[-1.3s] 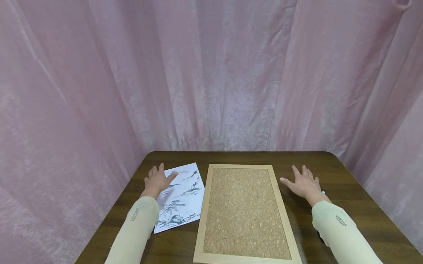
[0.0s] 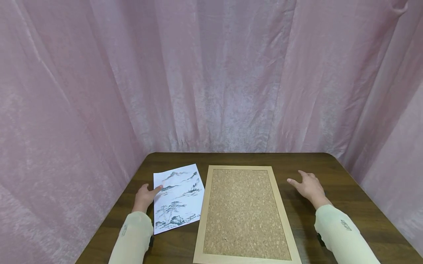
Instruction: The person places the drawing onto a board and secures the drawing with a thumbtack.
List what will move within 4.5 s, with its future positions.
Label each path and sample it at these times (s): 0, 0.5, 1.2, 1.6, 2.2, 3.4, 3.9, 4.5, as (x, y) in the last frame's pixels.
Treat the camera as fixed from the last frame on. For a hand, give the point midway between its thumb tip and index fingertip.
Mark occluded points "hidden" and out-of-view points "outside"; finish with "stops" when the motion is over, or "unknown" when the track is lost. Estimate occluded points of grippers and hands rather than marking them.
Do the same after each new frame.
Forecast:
ink landscape drawing on white paper: (178, 197) (178, 197) (178, 197) (178, 197) (178, 197) (171, 188) (164, 174) (188, 165)
left hand: (153, 185) (154, 191) (156, 194) (156, 195) (154, 194) (146, 186) (141, 175) (165, 166)
right hand: (291, 174) (300, 171) (320, 176) (322, 181) (319, 190) (320, 193) (319, 193) (308, 185)

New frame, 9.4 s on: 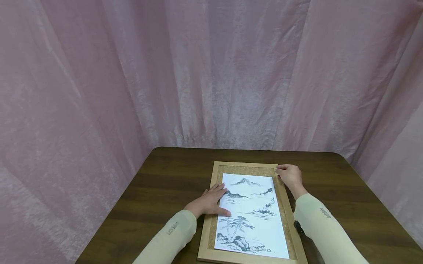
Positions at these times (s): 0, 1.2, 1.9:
small teal thumbtack: (276, 170) (247, 176) (246, 178)
right hand: (274, 168) (244, 174) (243, 176)

